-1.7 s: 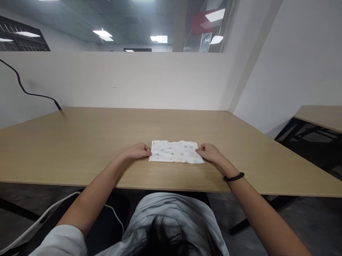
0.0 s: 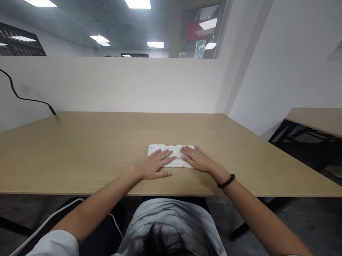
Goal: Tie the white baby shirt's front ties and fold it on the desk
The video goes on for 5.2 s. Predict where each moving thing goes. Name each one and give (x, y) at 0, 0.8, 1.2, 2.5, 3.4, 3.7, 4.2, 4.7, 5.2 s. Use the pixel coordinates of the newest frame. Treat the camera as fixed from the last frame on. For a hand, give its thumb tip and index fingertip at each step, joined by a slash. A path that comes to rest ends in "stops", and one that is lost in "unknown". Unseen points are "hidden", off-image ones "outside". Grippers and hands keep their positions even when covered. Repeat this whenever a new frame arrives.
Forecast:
white patterned baby shirt: (172, 156) (172, 156) (173, 157) (178, 221) (175, 229) (175, 230) (184, 230) (179, 224) (177, 223)
left hand: (171, 174)/(176, 158) (152, 147)/(151, 149) (154, 149)/(153, 149) unknown
right hand: (182, 158)/(179, 150) (189, 149)/(189, 149) (190, 150)/(190, 149) (208, 220)/(204, 223) (180, 218)/(176, 219) (179, 218)/(178, 221) (198, 221)/(189, 216) (184, 227)/(184, 224) (183, 227)/(184, 233)

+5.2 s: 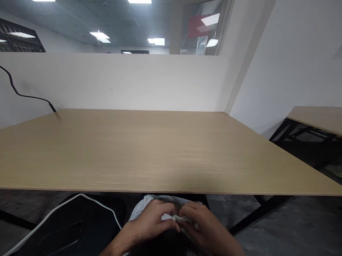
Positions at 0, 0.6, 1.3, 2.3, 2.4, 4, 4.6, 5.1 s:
white patterned baby shirt: (175, 219) (175, 220) (178, 216) (186, 225) (188, 225) (180, 226) (185, 229) (176, 225)
left hand: (181, 229)/(177, 222) (183, 227)/(175, 228) (180, 227)/(181, 214) (180, 242)/(176, 227) (177, 227)/(175, 224) (179, 229)/(183, 227) (177, 249)/(183, 219) (155, 212)/(154, 215)
right hand: (181, 223)/(182, 229) (180, 225)/(183, 232) (182, 216)/(180, 216) (202, 224)/(198, 224) (204, 223)/(198, 220) (188, 233)/(182, 232) outside (203, 224)/(195, 219)

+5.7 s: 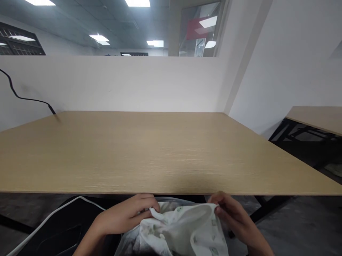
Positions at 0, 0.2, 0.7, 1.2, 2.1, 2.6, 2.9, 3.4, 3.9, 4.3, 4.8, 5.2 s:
white patterned baby shirt: (183, 229) (186, 223) (186, 178) (174, 163) (172, 158) stops
left hand: (154, 213)/(159, 218) (142, 201)/(145, 205) (150, 131)/(147, 135) (157, 140)/(157, 138) (156, 136)/(152, 141) (158, 152)/(153, 151) (169, 141)/(168, 144) (168, 147)/(170, 145) stops
right hand: (214, 206)/(212, 209) (228, 205)/(223, 203) (209, 125)/(209, 128) unknown

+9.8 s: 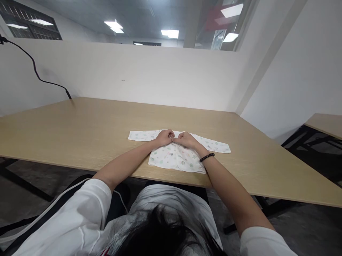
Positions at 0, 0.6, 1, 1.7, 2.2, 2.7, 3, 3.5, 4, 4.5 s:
left hand: (172, 140)/(174, 138) (175, 143)/(176, 144) (178, 147)/(176, 147) (178, 147)/(174, 147) (176, 145)/(175, 146) (174, 146)/(172, 145) (174, 145)/(170, 144) (175, 149)/(171, 149) (177, 156)/(176, 155) (177, 156)/(175, 154)
right hand: (174, 142)/(180, 142) (181, 145)/(183, 147) (182, 147)/(183, 145) (180, 146)/(181, 147) (179, 147)/(181, 147) (180, 147)/(180, 147) (176, 147)/(184, 147) (177, 155)/(183, 154) stops

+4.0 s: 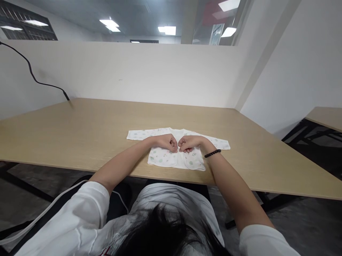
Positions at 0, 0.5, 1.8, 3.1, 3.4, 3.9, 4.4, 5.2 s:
white patterned baby shirt: (176, 150) (176, 150) (176, 150) (176, 150) (175, 149) (175, 150) (172, 149) (178, 134)
left hand: (177, 154)/(175, 153) (177, 154)/(175, 152) (176, 152)/(174, 151) (175, 143)/(175, 140) (168, 133)/(168, 127) (159, 133)/(158, 131) (154, 135)/(152, 136) (157, 134)/(151, 138)
right hand: (181, 153)/(183, 151) (180, 153)/(181, 152) (178, 154)/(179, 153) (177, 167)/(183, 165) (176, 147)/(177, 148) (193, 135)/(194, 133) (196, 139)/(193, 140) (197, 133)/(196, 136)

